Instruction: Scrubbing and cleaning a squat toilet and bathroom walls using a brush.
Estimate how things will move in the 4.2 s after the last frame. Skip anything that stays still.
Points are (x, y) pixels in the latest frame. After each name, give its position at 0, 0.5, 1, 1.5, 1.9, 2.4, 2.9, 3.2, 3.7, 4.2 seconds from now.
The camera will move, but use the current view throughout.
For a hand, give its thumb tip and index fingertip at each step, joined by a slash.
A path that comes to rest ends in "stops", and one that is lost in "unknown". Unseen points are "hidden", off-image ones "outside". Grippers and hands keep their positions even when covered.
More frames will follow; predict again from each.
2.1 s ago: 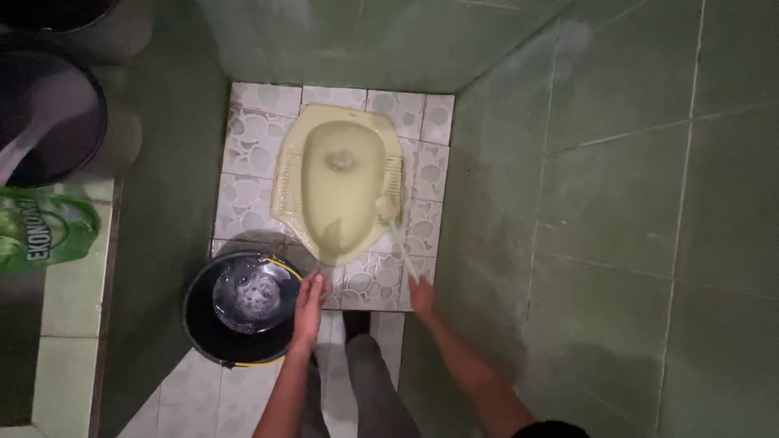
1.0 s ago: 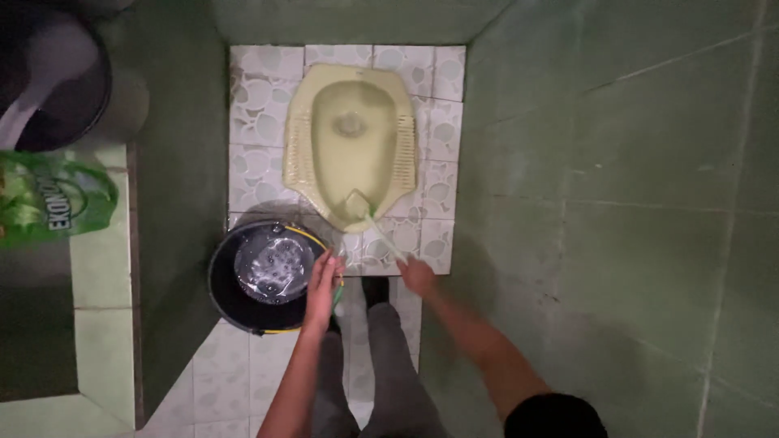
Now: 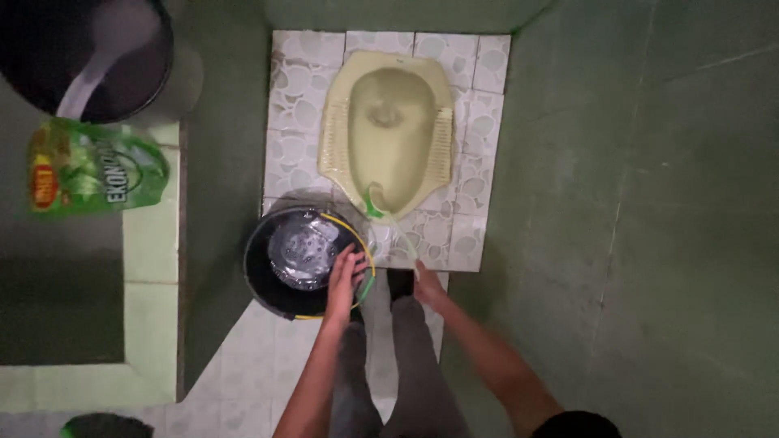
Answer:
pale green long-handled toilet brush: (396, 227) (364, 171) (378, 153) (361, 129) (428, 68) (433, 89) (451, 146) (458, 174) (448, 222) (445, 218)
left hand: (349, 255)/(352, 245) (341, 260)/(343, 248) (338, 249)/(341, 239) (344, 233)/(347, 224) (345, 230)/(347, 219) (357, 227)/(359, 216) (369, 235)/(372, 224) (375, 233)/(377, 222) (372, 236)/(371, 226) (363, 241)/(363, 233)
right hand: (410, 274)/(413, 259) (379, 198)/(392, 200) (395, 180)/(407, 184) (381, 157)/(395, 161) (425, 91)/(440, 99) (449, 115)/(459, 129) (464, 174)/(470, 174) (465, 189)/(468, 182) (455, 256)/(461, 259) (454, 246)/(460, 258)

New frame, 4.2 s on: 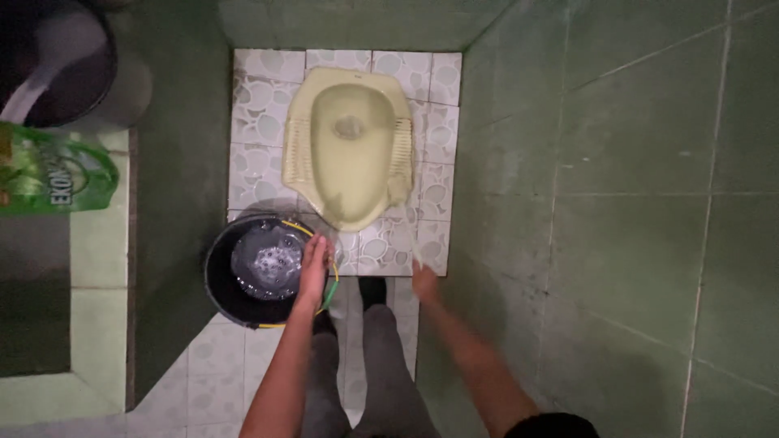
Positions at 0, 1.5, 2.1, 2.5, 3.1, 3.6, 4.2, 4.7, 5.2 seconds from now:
pale green long-handled toilet brush: (408, 224) (317, 164) (325, 184) (315, 150) (320, 158) (325, 122) (392, 115) (417, 144) (384, 213)
left hand: (321, 239)/(322, 233) (282, 249)/(288, 240) (276, 243)/(284, 234) (278, 237)/(286, 229) (287, 230)/(295, 222) (294, 233)/(301, 226) (302, 233)/(309, 228) (305, 243)/(313, 236) (306, 255)/(314, 247)
right hand: (416, 250)/(423, 263) (328, 186)/(336, 210) (337, 216)/(339, 210) (323, 179)/(331, 187) (334, 191)/(339, 189) (336, 147)/(348, 158) (385, 136)/(393, 154) (415, 167)/(419, 184) (395, 241)/(408, 246)

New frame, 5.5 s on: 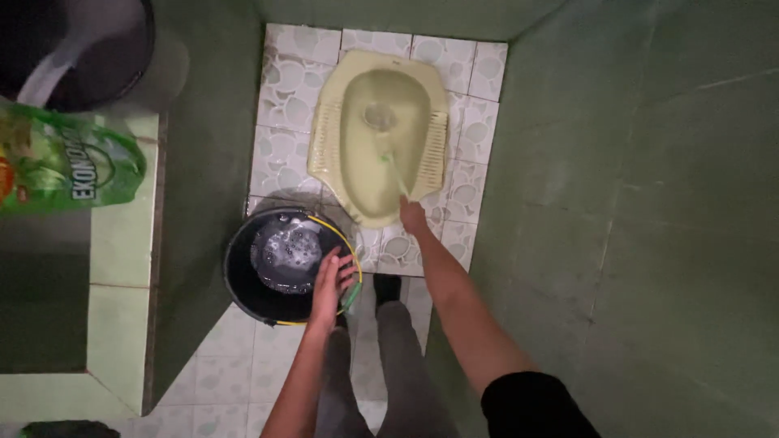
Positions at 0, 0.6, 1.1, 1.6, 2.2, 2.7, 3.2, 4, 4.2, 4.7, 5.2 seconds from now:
pale green long-handled toilet brush: (397, 173) (383, 138) (379, 182) (358, 160) (358, 170) (351, 158) (344, 191) (367, 134) (362, 197) (365, 223) (367, 236)
left hand: (334, 259)/(340, 248) (331, 248)/(336, 238) (334, 247)/(341, 238) (331, 254)/(339, 243) (323, 253)/(331, 240) (323, 256)/(331, 244) (324, 249)/(332, 237) (323, 246)/(330, 234) (322, 245)/(330, 234) (316, 249)/(330, 238) (320, 255)/(332, 244)
right hand: (400, 200)/(405, 206) (395, 177)/(395, 160) (402, 219)/(404, 209) (372, 186)/(371, 208) (364, 190)/(364, 205) (367, 195)/(373, 184) (364, 222)/(369, 204) (378, 171)/(380, 173) (379, 234)/(382, 226) (386, 252)/(391, 239) (386, 271)/(390, 259)

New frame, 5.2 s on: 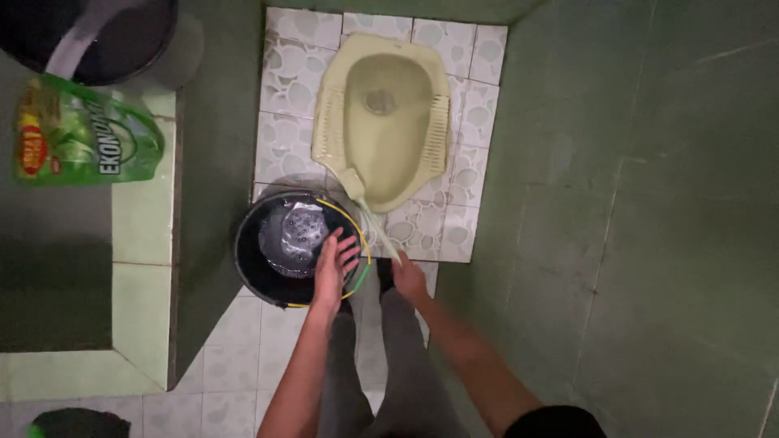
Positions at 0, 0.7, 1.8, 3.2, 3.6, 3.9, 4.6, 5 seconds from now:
pale green long-handled toilet brush: (372, 221) (361, 203) (358, 187) (419, 86) (453, 125) (448, 157) (442, 160) (397, 195)
left hand: (329, 238)/(340, 227) (327, 244)/(337, 233) (322, 230)/(330, 219) (335, 221)/(342, 214) (340, 225)/(346, 217) (345, 235)/(353, 226) (344, 251)/(351, 239) (336, 259)/(345, 246)
right hand: (392, 257)/(396, 245) (381, 239)/(387, 227) (374, 223)/(381, 214) (422, 129)/(423, 117) (457, 153)/(465, 165) (453, 190)/(459, 189) (447, 198)/(460, 199) (409, 227)/(415, 223)

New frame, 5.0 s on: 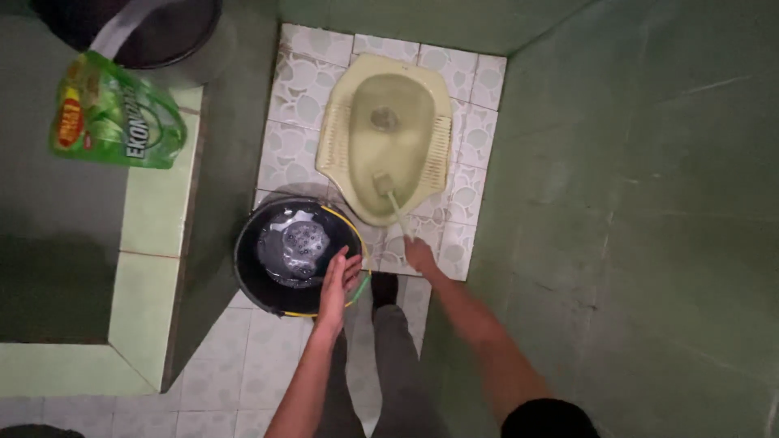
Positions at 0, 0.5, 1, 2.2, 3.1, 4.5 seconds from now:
pale green long-handled toilet brush: (396, 208) (390, 217) (408, 220) (362, 172) (372, 162) (388, 116)
left hand: (338, 258)/(346, 248) (340, 265)/(347, 252) (333, 268)/(342, 257) (331, 261)/(341, 251) (340, 242)/(349, 233) (352, 235)/(360, 226)
right hand: (405, 239)/(411, 237) (397, 235)/(395, 240) (416, 250)/(423, 252) (378, 207)/(388, 212) (392, 191)/(404, 189) (412, 145)/(422, 146)

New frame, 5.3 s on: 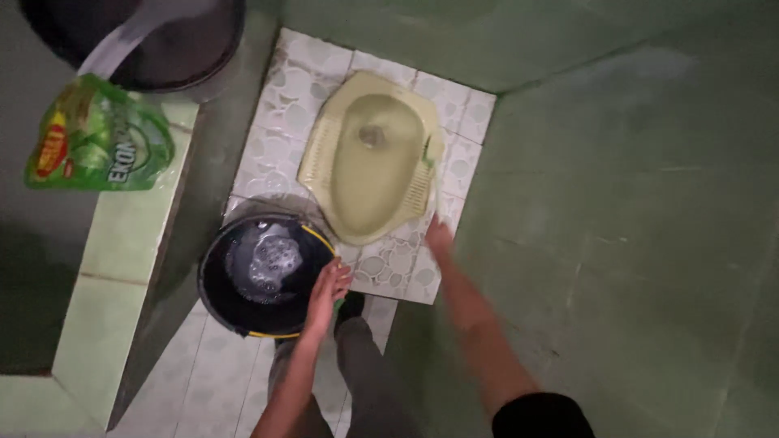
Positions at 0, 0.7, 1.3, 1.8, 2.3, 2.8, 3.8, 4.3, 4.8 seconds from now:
pale green long-handled toilet brush: (437, 183) (404, 238) (417, 227) (357, 247) (347, 221) (356, 205) (345, 227) (344, 207) (359, 182)
left hand: (331, 269)/(340, 260) (318, 285)/(328, 271) (311, 304)/(322, 289) (310, 305)/(321, 292) (308, 305)/(321, 291) (303, 301)/(315, 288) (296, 285)/(306, 274) (285, 261)/(292, 251) (297, 256)/(302, 245)
right hand: (427, 220)/(439, 213) (398, 270)/(403, 273) (406, 269)/(410, 268) (359, 284)/(362, 277) (359, 262)/(352, 280) (367, 248)/(375, 254) (369, 253)/(379, 248) (363, 236)/(372, 240) (381, 203)/(390, 202)

